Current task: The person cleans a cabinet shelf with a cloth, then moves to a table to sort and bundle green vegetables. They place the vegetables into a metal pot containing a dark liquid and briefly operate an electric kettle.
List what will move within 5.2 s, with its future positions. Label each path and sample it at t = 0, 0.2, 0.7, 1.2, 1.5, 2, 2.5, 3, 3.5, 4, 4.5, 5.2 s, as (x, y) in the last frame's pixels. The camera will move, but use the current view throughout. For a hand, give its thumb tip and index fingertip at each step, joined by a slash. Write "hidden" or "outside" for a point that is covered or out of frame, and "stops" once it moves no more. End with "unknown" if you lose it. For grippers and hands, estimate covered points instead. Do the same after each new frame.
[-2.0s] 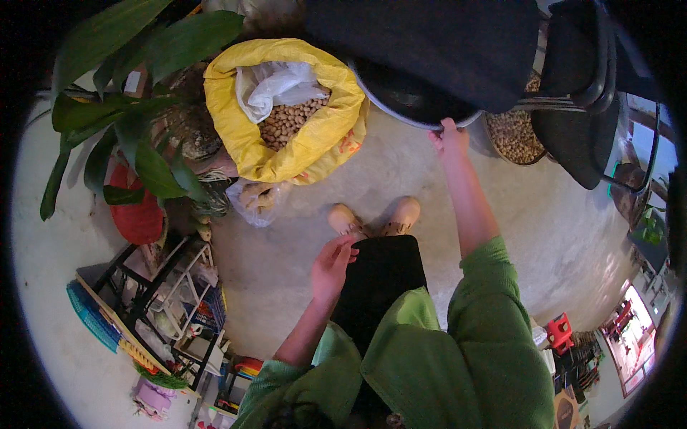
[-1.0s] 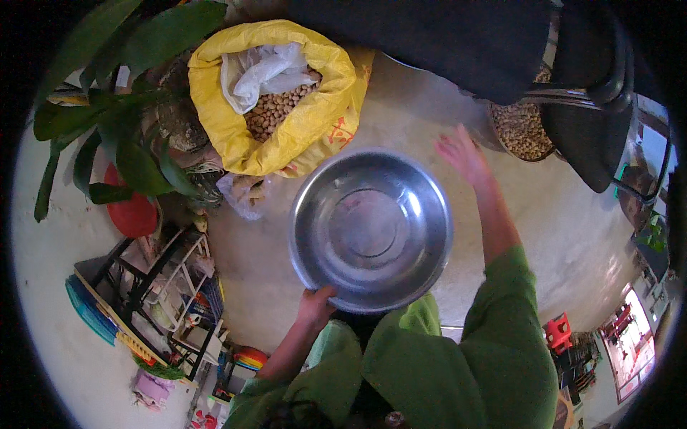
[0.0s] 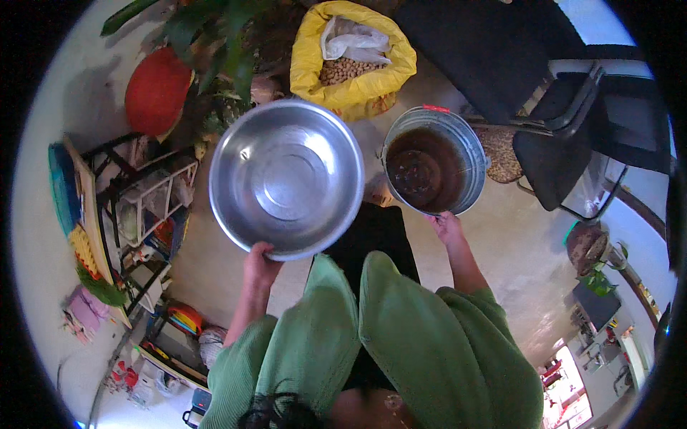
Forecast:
stainless steel basin: (287, 179) (259, 201) (228, 316) (195, 356) (146, 343) (68, 272) (45, 221) (46, 225) (46, 225) hidden hidden hidden
metal bucket with red handle grip: (434, 161) (442, 169) (335, 179) (222, 222) (197, 217) (171, 206) (174, 211) (164, 257) (172, 338) (154, 346) (138, 334) (124, 313)
left hand: (268, 246)/(271, 238) (260, 263)/(261, 253) (265, 340)/(263, 326) (230, 367)/(228, 355) (179, 356)/(178, 344) (89, 285)/(91, 275) (52, 230)/(58, 220) (130, 310)/(134, 303) (191, 349)/(199, 341) (169, 354)/(169, 350) (148, 341)/(149, 336) (135, 322)/(136, 317)
right hand: (442, 209)/(437, 206) (454, 231)/(453, 225) (415, 227)/(411, 210) (267, 234)/(272, 228) (232, 227)/(239, 221) (191, 221)/(197, 210) (193, 224)/(200, 216) (156, 241)/(161, 234) (155, 321)/(157, 317) (138, 329)/(140, 326) (114, 312)/(112, 303) (109, 295)/(105, 297)

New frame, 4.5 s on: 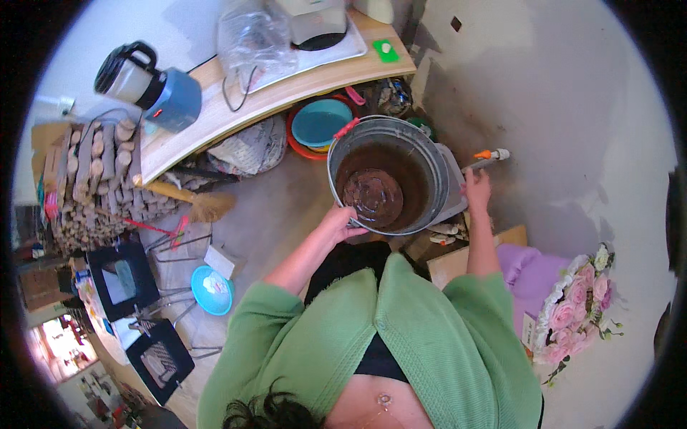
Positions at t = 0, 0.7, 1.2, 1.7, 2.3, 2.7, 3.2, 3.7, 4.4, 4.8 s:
metal bucket with red handle grip: (388, 176) (440, 176) (446, 180) (444, 182) (405, 182) (321, 196) (258, 206) (263, 202) (260, 199) (275, 203)
left hand: (358, 216)/(359, 206) (405, 191)/(408, 184) (408, 197)/(410, 198) (414, 207)/(414, 197) (383, 202)/(371, 196) (303, 226)/(291, 214) (264, 247)/(259, 241) (257, 242)/(256, 238) (253, 242)/(253, 235) (260, 247)/(254, 236)
right hand: (464, 170)/(472, 171) (483, 170)/(491, 151) (487, 173)/(486, 153) (489, 156)/(486, 159) (475, 158)/(494, 144) (399, 176)/(408, 164) (260, 157)/(252, 149) (223, 128)/(223, 122) (228, 129)/(227, 123) (297, 170)/(303, 148)

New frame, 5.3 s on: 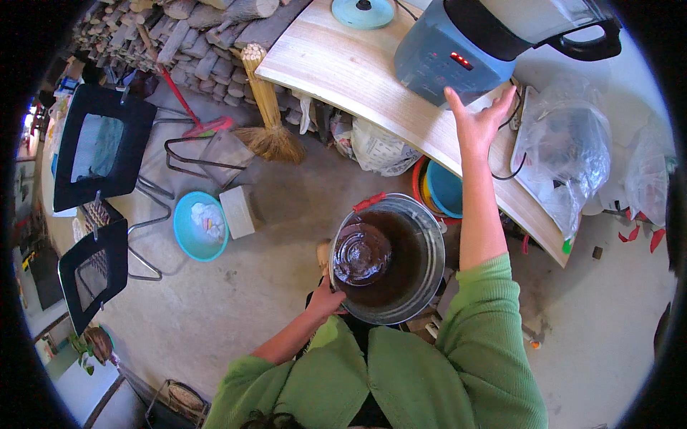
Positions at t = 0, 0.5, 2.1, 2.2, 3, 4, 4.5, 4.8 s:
metal bucket with red handle grip: (388, 258) (378, 241) (369, 236) (369, 236) (370, 239) (368, 240) stops
left hand: (344, 295)/(336, 275) (335, 282)/(329, 261) (330, 279)/(323, 256) (330, 279)/(323, 256) (331, 278)/(325, 257) (329, 281)/(322, 261) stops
right hand: (445, 93)/(516, 90) (444, 68)/(517, 78) (448, 70)/(522, 70) (448, 70)/(521, 70) (445, 72)/(521, 69) (446, 124)/(445, 122) (442, 119)/(442, 113) (443, 115)/(443, 108)

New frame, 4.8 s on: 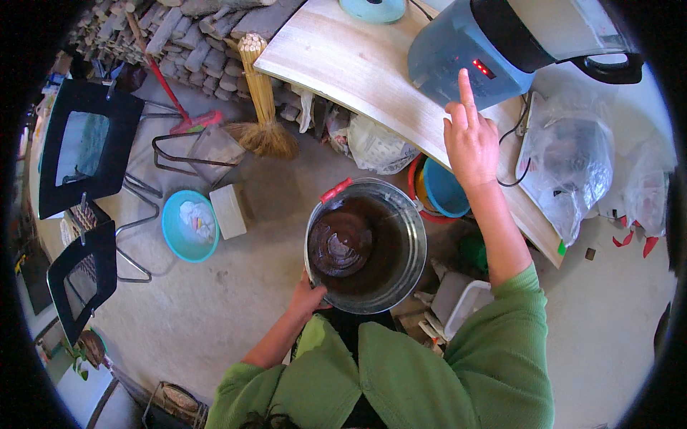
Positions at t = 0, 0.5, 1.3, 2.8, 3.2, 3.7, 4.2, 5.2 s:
metal bucket with red handle grip: (365, 246) (368, 250) (386, 268) (418, 277) (420, 279) (427, 278) (445, 300) (495, 338)
left hand: (326, 289)/(317, 267) (327, 294)/(321, 275) (319, 296)/(321, 273) (361, 301)/(364, 279) (367, 305)/(370, 283) (376, 301)/(381, 276) (404, 309)/(411, 287) (482, 340)/(484, 320)
right hand: (454, 120)/(456, 113) (433, 234)/(446, 215) (444, 281)/(448, 265) (457, 301)/(464, 285) (459, 303)/(466, 288) (460, 306)/(467, 292) (465, 327)/(475, 317) (518, 334)/(524, 337)

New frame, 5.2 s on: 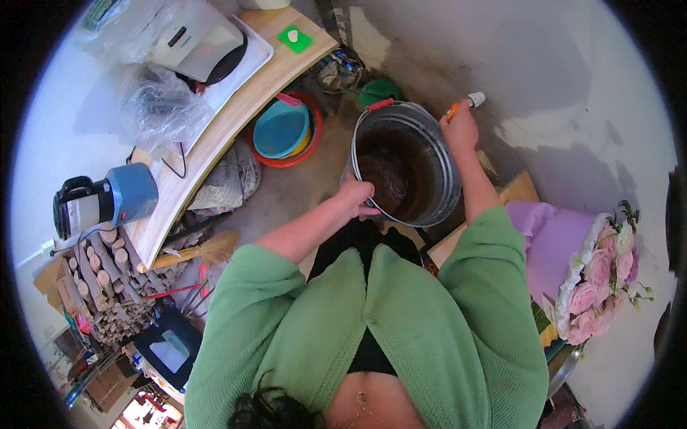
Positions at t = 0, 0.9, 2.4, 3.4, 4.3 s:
metal bucket with red handle grip: (406, 164) (422, 162) (395, 173) (364, 176) (361, 180)
left hand: (372, 194)/(364, 173) (385, 189)/(389, 189) (346, 207)/(348, 194) (305, 226)/(309, 203) (297, 231)/(301, 202)
right hand: (446, 115)/(461, 106) (463, 126)/(454, 104) (386, 164)/(390, 137) (313, 180)/(304, 147) (371, 178)/(373, 158)

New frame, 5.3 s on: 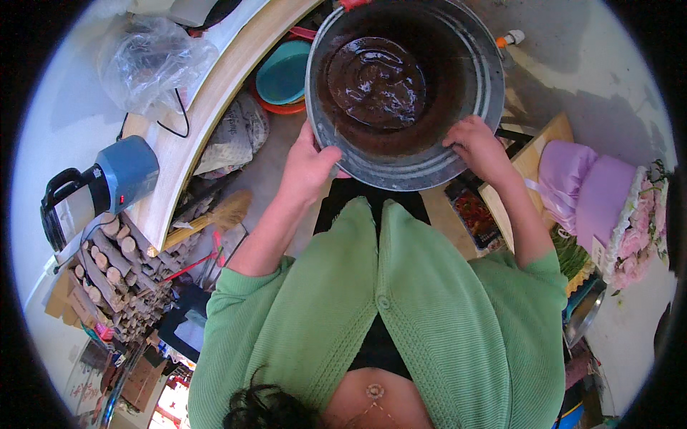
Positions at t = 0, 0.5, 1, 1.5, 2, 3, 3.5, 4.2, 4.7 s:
metal bucket with red handle grip: (405, 91) (408, 96) (420, 105) (423, 105) (422, 98) (424, 107) (424, 104) (417, 103) (417, 99)
left hand: (340, 150)/(335, 119) (342, 152)/(335, 114) (351, 157)/(345, 123) (352, 162)/(350, 129) (353, 153)/(348, 119) (354, 162)/(349, 123) (351, 159)/(349, 128) (349, 159)/(346, 129) (353, 151)/(345, 121)
right hand: (460, 150)/(448, 139) (461, 169)/(455, 163) (453, 177)/(453, 174) (418, 114)/(420, 112) (406, 190)/(406, 184) (401, 191)/(402, 187) (415, 155)/(413, 151) (431, 129)/(425, 116) (493, 106)/(501, 86)

